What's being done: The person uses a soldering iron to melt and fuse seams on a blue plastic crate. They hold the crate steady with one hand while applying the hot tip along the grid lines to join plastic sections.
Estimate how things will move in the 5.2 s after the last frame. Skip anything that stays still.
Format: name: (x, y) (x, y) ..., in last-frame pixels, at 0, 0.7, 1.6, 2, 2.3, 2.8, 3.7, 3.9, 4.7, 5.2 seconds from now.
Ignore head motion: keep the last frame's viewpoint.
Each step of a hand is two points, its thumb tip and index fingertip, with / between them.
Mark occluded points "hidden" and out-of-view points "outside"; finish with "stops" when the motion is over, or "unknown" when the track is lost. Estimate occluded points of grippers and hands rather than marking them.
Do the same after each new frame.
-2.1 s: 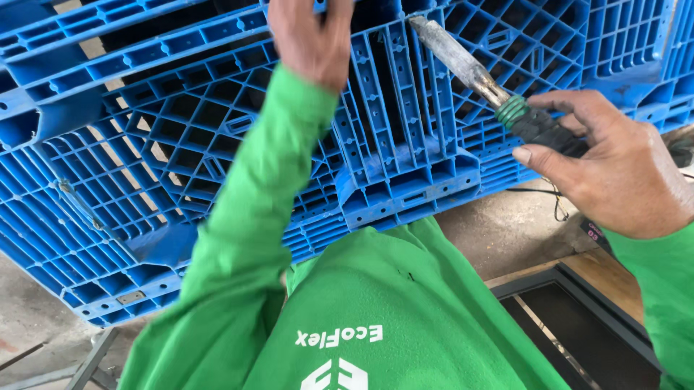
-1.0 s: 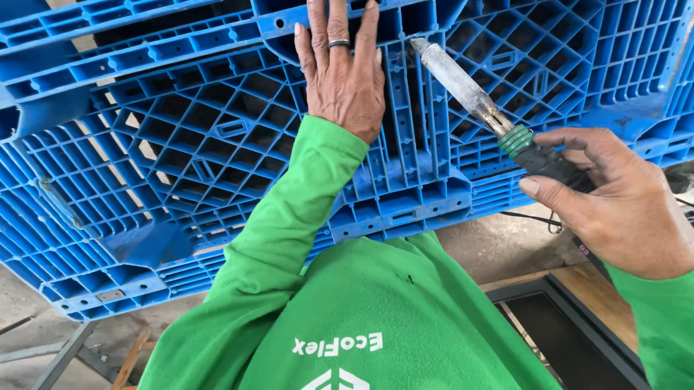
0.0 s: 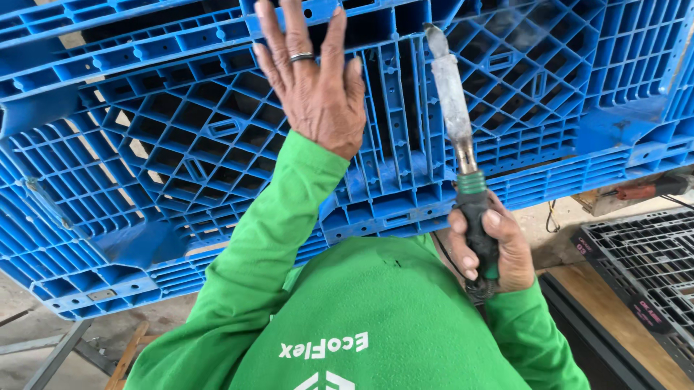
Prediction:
soldering iron with green and black handle: (468, 169) (449, 156) (477, 176) (454, 136) (468, 124) (464, 123) (469, 112) (469, 112) (491, 101) (509, 97)
left hand: (352, 56)/(344, 13) (364, 50)/(352, 5) (360, 52)/(347, 9) (360, 49)/(346, 5) (359, 46)/outside (360, 47)/(345, 2) (361, 41)/outside stops
right hand: (503, 207)/(474, 186) (486, 192)/(441, 176) (464, 224)/(487, 178) (462, 199)/(486, 150) (463, 185)/(488, 130) (467, 194)/(490, 138) (472, 175)/(494, 124) (478, 173)/(502, 122) (506, 156)/(516, 110) (525, 151)/(527, 103)

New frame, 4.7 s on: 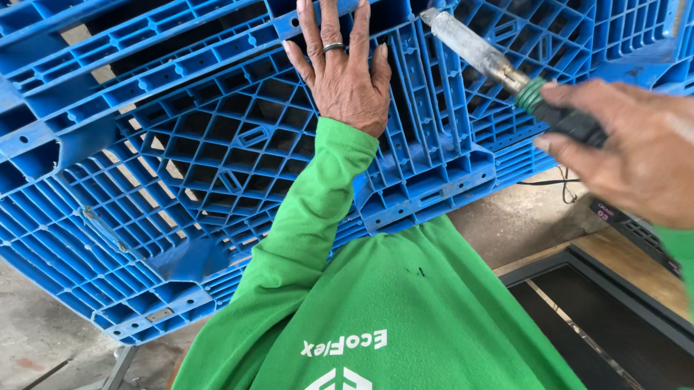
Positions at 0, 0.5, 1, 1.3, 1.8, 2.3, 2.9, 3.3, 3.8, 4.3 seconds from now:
soldering iron with green and black handle: (520, 87) (535, 81) (534, 83) (540, 84) (548, 81) (537, 105) (522, 72) (527, 72) (521, 87) (562, 8)
right hand: (542, 137)/(546, 92) (558, 130)/(555, 84) (563, 136)/(559, 92) (569, 132)/(562, 89) (573, 136)/(570, 96) (556, 157)/(562, 108) (552, 118)/(554, 65) (559, 134)/(570, 78) (558, 140)/(560, 92) (620, 45)/outside

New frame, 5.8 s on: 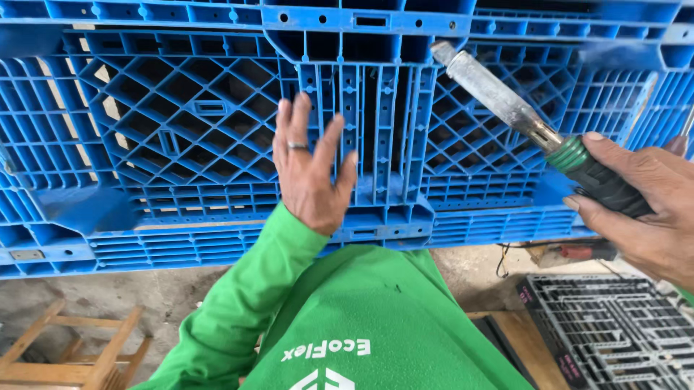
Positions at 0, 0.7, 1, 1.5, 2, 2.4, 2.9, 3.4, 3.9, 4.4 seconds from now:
soldering iron with green and black handle: (556, 146) (564, 41) (558, 18) (556, 8) (537, 115) (508, 125) (500, 120) (482, 117) (474, 125) (449, 114)
left hand: (353, 157)/(343, 120) (438, 162)/(407, 111) (441, 156)/(409, 108) (436, 152)/(405, 101) (429, 149)/(379, 101) (421, 131)/(370, 93) (419, 128)/(368, 90) (422, 127)/(360, 92) (309, 178)/(278, 167) (319, 185)/(289, 176)
right hand: (582, 203)/(591, 141) (621, 38)/(626, 39) (609, 37)/(579, 17) (626, 25)/outside (575, 151)/(551, 123) (553, 147)/(505, 150) (544, 128)/(496, 141) (527, 128)/(483, 141) (497, 167)/(495, 112) (486, 155)/(481, 99)

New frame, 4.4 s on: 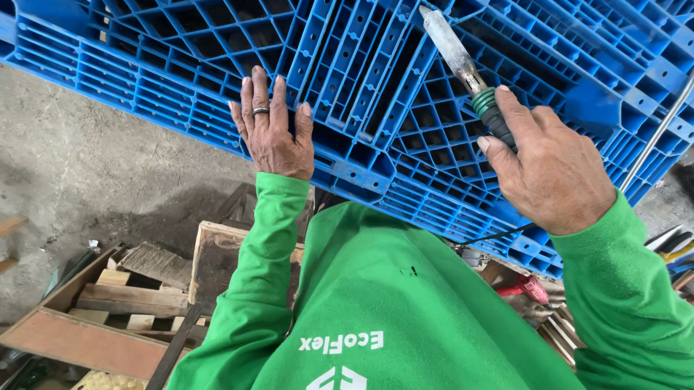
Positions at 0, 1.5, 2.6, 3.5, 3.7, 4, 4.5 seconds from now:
soldering iron with green and black handle: (479, 92) (460, 201) (551, 98) (414, 171) (408, 155) (401, 155) (393, 151)
left hand: (307, 106)/(279, 80) (259, 158)/(267, 145) (375, 131)/(356, 96) (356, 132)/(352, 123) (399, 175)/(401, 181) (406, 183)/(407, 181) (399, 177)/(399, 169)
right hand: (492, 147)/(513, 93) (452, 237)/(451, 209) (531, 108)/(542, 91) (415, 197)/(424, 174) (405, 193)/(414, 169) (401, 186)/(409, 162) (389, 187)/(402, 164)

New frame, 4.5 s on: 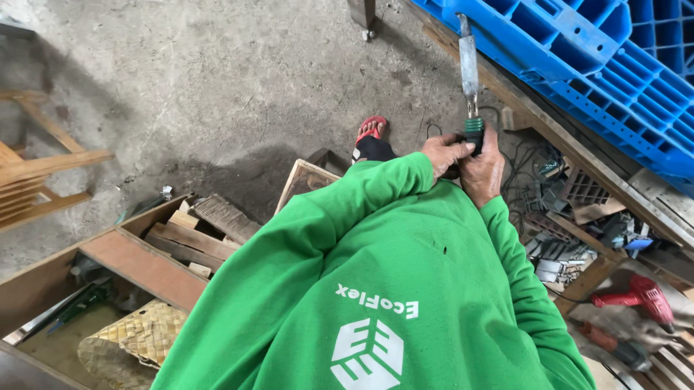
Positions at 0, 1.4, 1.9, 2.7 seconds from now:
soldering iron with green and black handle: (473, 114) (498, 117) (503, 129) (499, 130)
left hand: (471, 146)/(471, 142) (486, 149)/(488, 144) (491, 161)/(492, 154) (487, 164)/(489, 155)
right hand: (461, 144)/(481, 123) (484, 149)/(507, 129) (489, 154)/(517, 134) (487, 156)/(511, 135)

